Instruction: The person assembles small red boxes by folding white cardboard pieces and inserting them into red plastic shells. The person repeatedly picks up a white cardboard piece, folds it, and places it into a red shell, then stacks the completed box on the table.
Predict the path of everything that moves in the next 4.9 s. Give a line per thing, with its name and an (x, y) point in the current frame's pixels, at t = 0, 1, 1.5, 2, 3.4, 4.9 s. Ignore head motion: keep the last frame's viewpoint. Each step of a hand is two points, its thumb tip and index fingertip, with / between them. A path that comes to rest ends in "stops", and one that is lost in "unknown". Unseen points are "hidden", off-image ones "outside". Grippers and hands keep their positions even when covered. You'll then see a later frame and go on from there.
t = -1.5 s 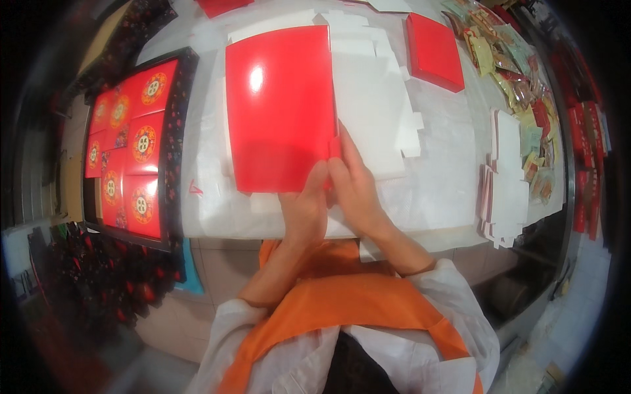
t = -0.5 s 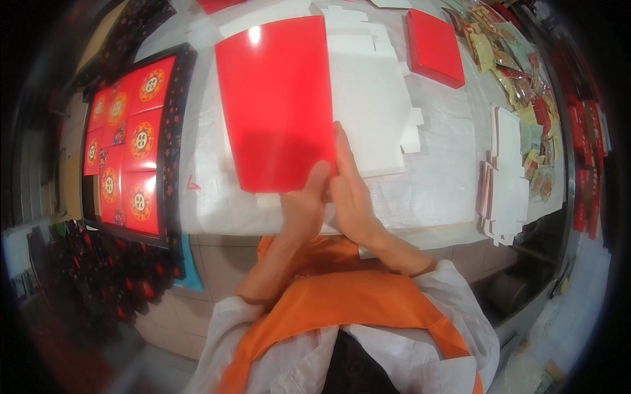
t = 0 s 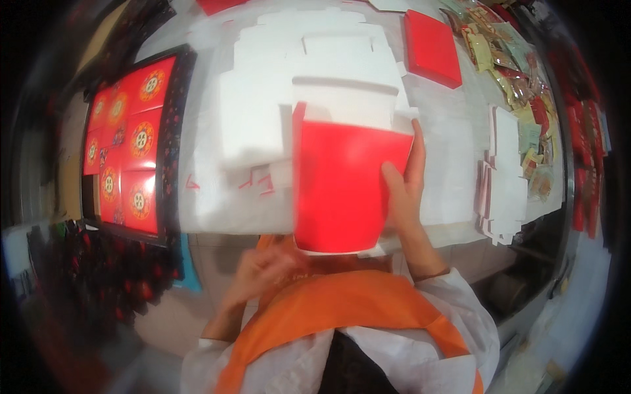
red cardboard box: (347, 182) (332, 223) (334, 223) (333, 228) (309, 120) (326, 117)
yellowish snack packet: hidden hidden hidden hidden (475, 50) (376, 78)
left hand: (293, 260)/(297, 249) (300, 183)/(293, 173) (306, 181)/(307, 172) (298, 188)/(300, 189) (257, 120)/(233, 107) (281, 136)/(266, 126)
right hand: (383, 164)/(407, 124) (373, 174)/(371, 162) (374, 169)/(364, 164) (371, 175)/(360, 180) (478, 61)/(486, 45) (388, 89)/(380, 77)

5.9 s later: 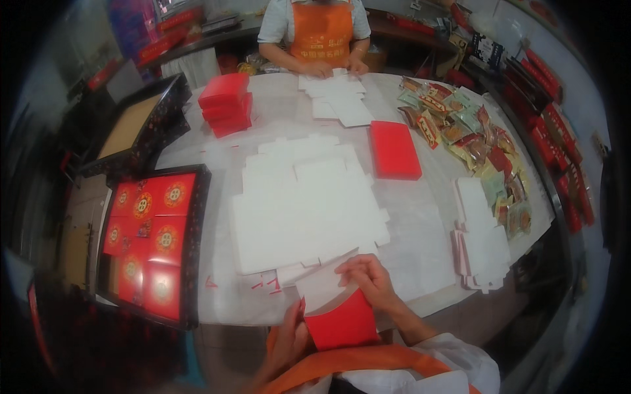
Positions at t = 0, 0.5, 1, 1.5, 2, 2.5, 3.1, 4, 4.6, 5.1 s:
red cardboard box: (340, 320) (336, 318) (336, 311) (336, 311) (335, 313) (351, 271) (396, 134) stops
red cardboard box, white inside: (308, 219) (308, 219) (308, 219) (308, 219) (308, 219) (308, 219) (308, 219) (293, 221) (297, 215) (302, 231)
left hand: (309, 320)/(308, 304) (300, 292)/(300, 294) (311, 288)/(310, 279) (312, 289)/(316, 282) (306, 294)/(307, 293) (320, 277)/(307, 246) (237, 246)/(218, 235) (256, 241)/(240, 228) (233, 217)/(230, 213) (208, 256)/(205, 236)
right hand: (357, 270)/(349, 266) (362, 279)/(360, 281) (362, 274)/(359, 267) (365, 270)/(358, 270) (357, 284)/(352, 280) (379, 284)/(391, 254) (417, 148)/(422, 137) (331, 242)/(326, 216) (331, 238)/(326, 216) (383, 202)/(376, 193)

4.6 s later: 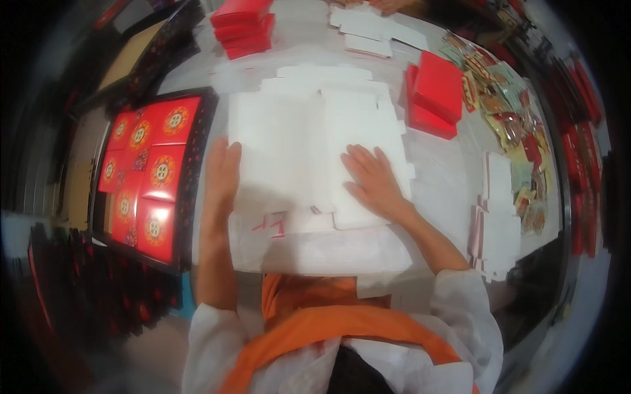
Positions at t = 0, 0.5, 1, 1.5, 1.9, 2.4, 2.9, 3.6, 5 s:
red cardboard box, white inside: (317, 153) (324, 175) (347, 232) (349, 231) (344, 234) (345, 241) (351, 249) (333, 231) (295, 154)
left hand: (240, 147)/(238, 142) (205, 193)/(205, 168) (319, 218)/(313, 194) (323, 217)/(314, 206) (327, 218)/(317, 210) (335, 225)/(328, 222) (339, 229)/(337, 222) (317, 200)/(314, 193) (325, 204)/(314, 179)
right hand: (349, 183)/(348, 157) (417, 157)/(410, 143) (388, 212)/(375, 195) (366, 197)/(353, 194) (360, 198)/(348, 194) (359, 210)/(346, 198) (362, 222)/(347, 206) (363, 242)/(352, 204) (350, 194)/(344, 170)

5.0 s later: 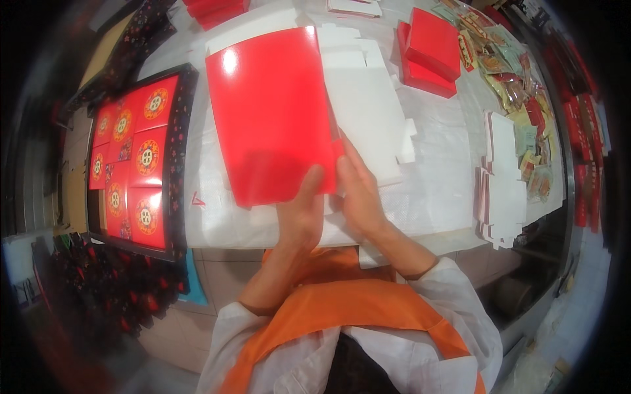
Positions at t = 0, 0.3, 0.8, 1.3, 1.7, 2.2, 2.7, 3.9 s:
red cardboard box, white inside: (274, 116) (275, 116) (282, 117) (355, 190) (334, 241) (335, 239) (336, 240) (342, 176)
left hand: (316, 170)/(302, 144) (319, 171)/(313, 153) (320, 175)/(314, 148) (300, 259)/(302, 246) (303, 214)/(282, 182) (293, 209)/(287, 206) (298, 203)/(301, 202) (300, 152)/(288, 136)
right hand: (343, 157)/(335, 133) (338, 164)/(338, 132) (330, 178)/(340, 129) (399, 167)/(412, 129) (375, 201)/(366, 174) (367, 187)/(367, 179) (361, 190)/(355, 186) (398, 43)/(414, 23)

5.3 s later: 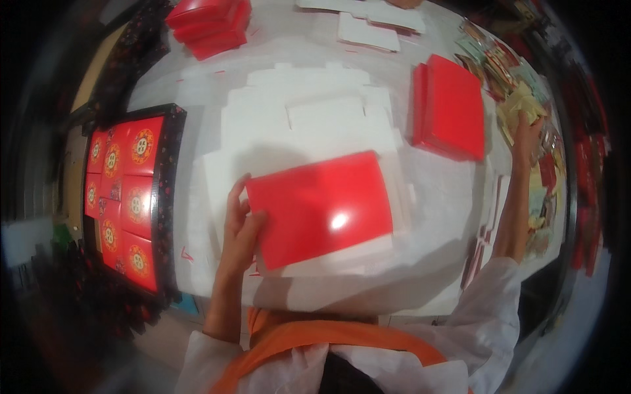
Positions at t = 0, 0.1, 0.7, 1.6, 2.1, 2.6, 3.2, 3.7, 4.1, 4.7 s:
red cardboard box, white inside: (320, 209) (316, 207) (320, 203) (318, 209) (334, 301) (319, 324) (315, 317) (315, 317) (317, 317) (447, 162)
yellow snack packet: (520, 108) (512, 119) (392, 154) hidden hidden hidden hidden hidden hidden hidden
left hand: (261, 211)/(245, 177) (260, 212)/(245, 184) (265, 216)/(248, 190) (260, 229)/(241, 203) (290, 320)/(286, 297) (282, 290)/(286, 285) (293, 292)/(294, 288) (289, 292)/(295, 288) (287, 294)/(289, 293) (285, 271)/(288, 238)
right hand: (521, 107)/(529, 104) (522, 130)/(531, 121) (396, 166)/(410, 151) (391, 201)/(388, 177) (378, 269)/(375, 257) (367, 293)/(360, 293) (358, 286)/(352, 284) (357, 284)/(350, 285) (352, 291)/(346, 295) (475, 194)/(486, 167)

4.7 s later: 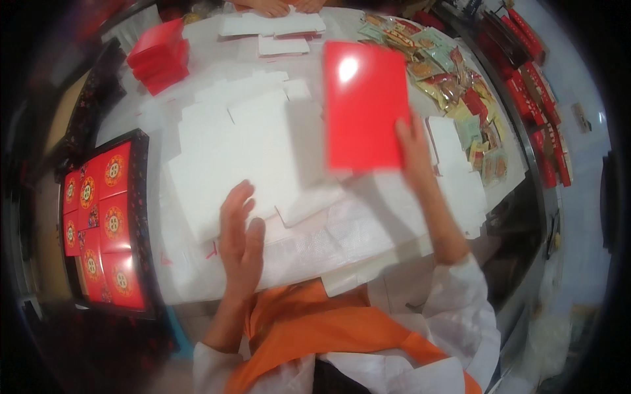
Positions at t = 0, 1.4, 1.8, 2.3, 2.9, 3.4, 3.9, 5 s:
red cardboard box, white inside: (366, 106) (362, 54) stops
red cardboard box, white inside: (256, 163) (256, 163) (250, 173) (251, 170) (254, 166) (257, 166) (243, 167) (287, 234)
left hand: (253, 219)/(250, 190) (200, 206)/(185, 195) (179, 206)/(187, 194) (183, 207)/(188, 197) (191, 201)/(189, 191) (189, 203)/(185, 200) (156, 235)/(147, 215) (258, 230)/(243, 229)
right hand: (400, 123)/(404, 106) (294, 190)/(286, 160) (295, 188)/(286, 159) (297, 186)/(286, 159) (296, 186)/(287, 159) (293, 188)/(285, 161) (351, 124)/(348, 109) (301, 197)/(289, 191)

